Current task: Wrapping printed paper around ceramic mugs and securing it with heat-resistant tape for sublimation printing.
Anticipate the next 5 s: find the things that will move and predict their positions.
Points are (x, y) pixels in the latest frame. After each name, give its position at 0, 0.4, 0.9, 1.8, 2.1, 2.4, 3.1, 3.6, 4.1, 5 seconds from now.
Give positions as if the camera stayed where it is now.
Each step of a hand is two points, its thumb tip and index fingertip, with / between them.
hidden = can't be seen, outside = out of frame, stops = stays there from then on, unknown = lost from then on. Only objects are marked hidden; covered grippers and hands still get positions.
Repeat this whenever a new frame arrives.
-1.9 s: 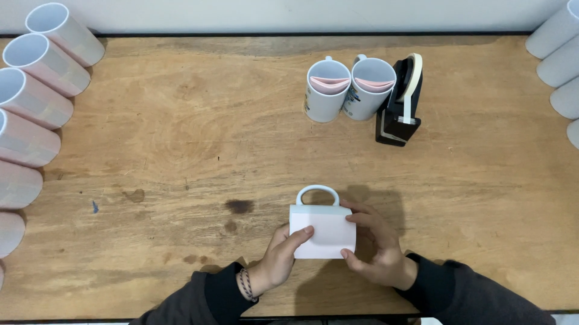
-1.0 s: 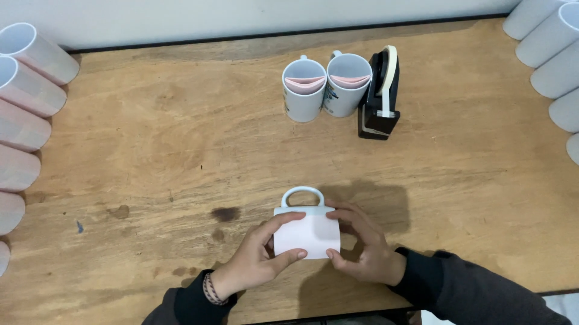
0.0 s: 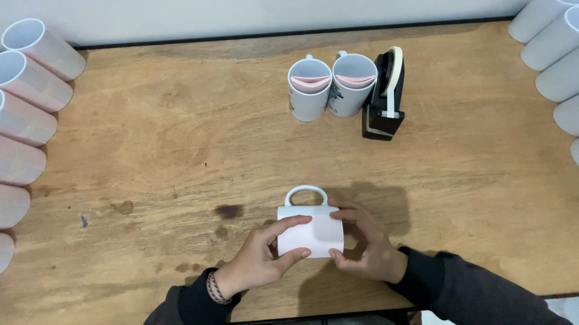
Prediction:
short strip of heat tape: hidden hidden hidden hidden hidden hidden hidden (390, 125) (391, 133) (316, 210)
right hand: (329, 250)/(332, 216) (329, 252)/(329, 217) (332, 252)/(330, 219) (333, 251)/(332, 218) (342, 252)/(334, 213) (418, 133)/(413, 122) (395, 108)/(395, 109) (390, 120)/(393, 124) (392, 131)/(393, 138) (320, 211)/(317, 214)

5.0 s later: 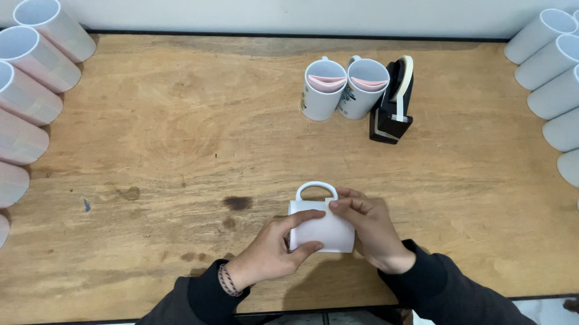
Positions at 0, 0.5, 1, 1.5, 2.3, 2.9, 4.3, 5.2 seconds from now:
pale pink transfer paper: (322, 230) (322, 230) (322, 230) (324, 224) (324, 218) (323, 217) stops
short strip of heat tape: hidden hidden hidden hidden hidden hidden (398, 123) (375, 189)
left hand: (321, 245)/(325, 216) (320, 244)/(324, 215) (322, 244)/(325, 216) (321, 239)/(323, 207) (316, 237)/(295, 196) (314, 235)/(302, 211) (316, 233)/(316, 208) (316, 232)/(315, 208)
right hand: (334, 203)/(330, 207) (331, 205)/(330, 199) (333, 219)/(325, 204) (341, 244)/(344, 206) (341, 240)/(344, 199) (340, 238)/(344, 198) (399, 121)/(398, 124) (382, 189)/(376, 197)

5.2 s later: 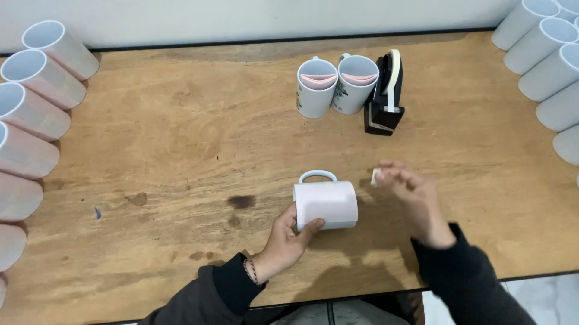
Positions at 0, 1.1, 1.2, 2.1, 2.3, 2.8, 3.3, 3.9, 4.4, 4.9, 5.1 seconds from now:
plain white ceramic mug: (325, 204) (322, 202) (322, 202) (322, 208) (329, 202) (348, 95) (347, 105) (353, 132) (343, 130) (362, 130) (364, 131)
pale pink transfer paper: (326, 203) (324, 200) (324, 200) (323, 207) (329, 208) (346, 107) (344, 132) (351, 156) (346, 130) (362, 117) (365, 119)
short strip of heat tape: hidden hidden hidden hidden hidden hidden hidden hidden (381, 143) (408, 128) (411, 130)
short strip of heat tape: (375, 177) (330, 223) (329, 222) hidden hidden (305, 108) hidden hidden (309, 140) (318, 128) (321, 129)
left hand: (321, 221)/(318, 199) (320, 219)/(317, 197) (320, 218)/(318, 197) (314, 222)/(316, 201) (310, 215)/(326, 191) (325, 170)/(304, 53) (325, 150)/(318, 73) (327, 182)/(314, 97) (321, 186)/(300, 77) (346, 172)/(314, 73) (350, 179)/(316, 73)
right hand: (381, 176)/(376, 185) (330, 216)/(337, 227) (330, 217)/(343, 242) (372, 220)/(363, 168) (374, 158)/(346, 166) (424, 61)/(395, 64) (415, 74)/(385, 82) (364, 204)/(398, 110) (371, 194)/(413, 54) (393, 177)/(439, 64) (409, 184)/(442, 62)

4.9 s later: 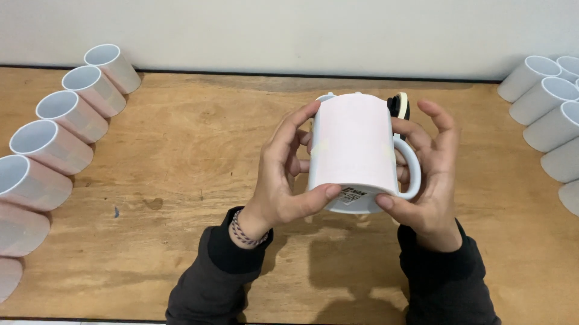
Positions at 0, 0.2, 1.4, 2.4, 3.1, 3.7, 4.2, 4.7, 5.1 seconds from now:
plain white ceramic mug: (354, 153) (356, 154) (353, 159) (336, 131) (336, 161) (323, 175) (328, 224) (333, 229) (336, 236)
pale pink transfer paper: (355, 143) (357, 144) (348, 184) (352, 151) hidden hidden hidden hidden hidden
pale pink transfer paper: hidden hidden hidden hidden hidden hidden (366, 110) (371, 171) (332, 222)
short strip of heat tape: (318, 149) (320, 150) hidden (337, 161) hidden hidden hidden hidden hidden
left hand: (336, 186)/(318, 105) (339, 192)/(319, 105) (326, 183)/(334, 128) (333, 167)/(328, 112) (311, 153)/(319, 170) (299, 162)/(317, 158) (290, 203)/(328, 201) (304, 214)/(332, 210) (319, 226)/(332, 210)
right hand: (378, 196)/(422, 106) (389, 201)/(425, 105) (360, 202)/(397, 131) (347, 197)/(409, 107) (360, 136)/(329, 128) (359, 112)/(358, 113) (375, 107)/(373, 114) (363, 146)/(349, 158) (312, 219)/(297, 193)

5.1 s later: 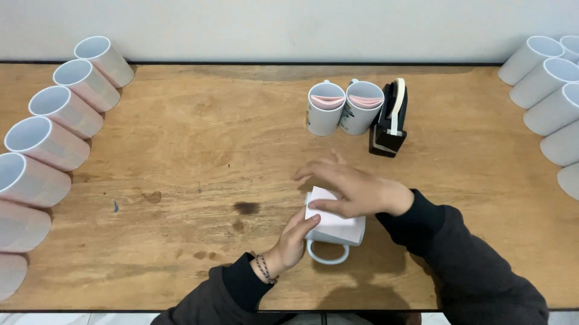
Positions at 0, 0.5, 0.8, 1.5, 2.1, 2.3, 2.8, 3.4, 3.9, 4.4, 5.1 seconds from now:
pale pink transfer paper: (331, 210) (337, 216) (338, 215) (339, 217) stops
left hand: (317, 214)/(331, 198) (318, 214)/(329, 205) (320, 215)/(331, 205) (318, 209)/(333, 210) (319, 210)/(334, 215) (320, 210)/(335, 213) (318, 210)/(334, 215) (318, 211)/(333, 219) (322, 212)/(307, 201) (332, 234)/(335, 199) (333, 231)/(333, 198)
right hand: (310, 207)/(295, 182) (352, 236)/(352, 209) (353, 232)/(352, 203) (354, 235)/(352, 200) (354, 237)/(354, 199) (355, 236)/(356, 200) (354, 236)/(353, 204) (354, 237)/(354, 201) (355, 238)/(355, 200) (356, 239)/(355, 201) (358, 242)/(354, 202)

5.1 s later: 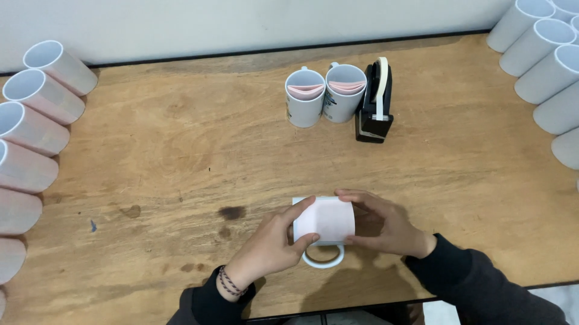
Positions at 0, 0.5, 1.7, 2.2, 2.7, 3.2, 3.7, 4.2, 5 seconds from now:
short strip of heat tape: hidden hidden (379, 128) (328, 195) (322, 196) (321, 200) stops
short strip of heat tape: hidden hidden hidden hidden hidden hidden hidden (377, 113) (377, 128)
right hand: (345, 242)/(338, 200) (387, 107)/(383, 115) (381, 125)/(382, 132) (333, 196)/(329, 199) (325, 197)/(327, 200) (323, 201)/(321, 199) (376, 124)/(373, 111) (379, 107)/(392, 107) (377, 126)/(378, 131)

